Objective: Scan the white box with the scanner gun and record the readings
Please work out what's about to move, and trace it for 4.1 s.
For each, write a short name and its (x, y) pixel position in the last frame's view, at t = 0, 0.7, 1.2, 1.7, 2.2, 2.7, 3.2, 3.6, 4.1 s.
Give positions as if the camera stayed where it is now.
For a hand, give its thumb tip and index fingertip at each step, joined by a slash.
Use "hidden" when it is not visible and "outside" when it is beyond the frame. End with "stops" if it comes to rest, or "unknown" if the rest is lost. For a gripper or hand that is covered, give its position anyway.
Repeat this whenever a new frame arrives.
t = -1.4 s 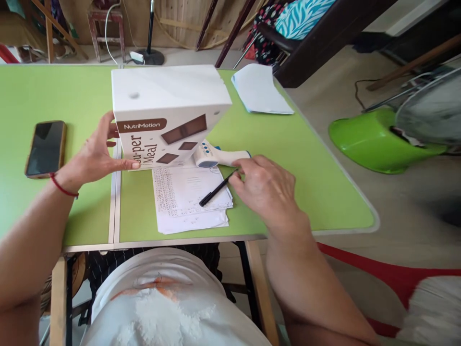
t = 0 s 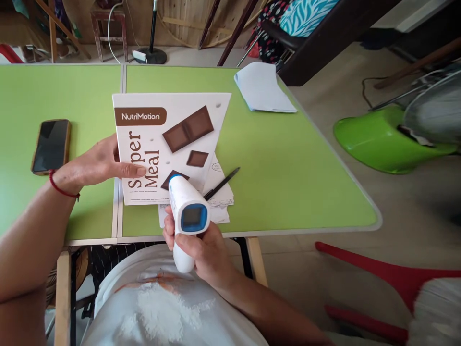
white NutriMotion Super Meal box: (169, 147) (169, 145) (161, 117) (159, 101) (165, 118) stops
white and blue scanner gun: (187, 217) (185, 217) (193, 203) (215, 156) stops
black pen: (221, 184) (221, 184) (221, 184) (221, 184) (215, 187) (228, 215) (212, 215) stops
left hand: (152, 175)/(159, 148) (152, 175)/(153, 155) (145, 161)/(148, 131) (149, 151)/(130, 112) (135, 130)/(110, 102) (173, 182)/(177, 171) (174, 196)/(178, 176) stops
right hand: (171, 235)/(172, 232) (169, 236)/(171, 234) (180, 226)/(180, 218) (211, 166)/(218, 149) (233, 180)/(223, 179) (216, 200)/(212, 195) (190, 206)/(194, 214) stops

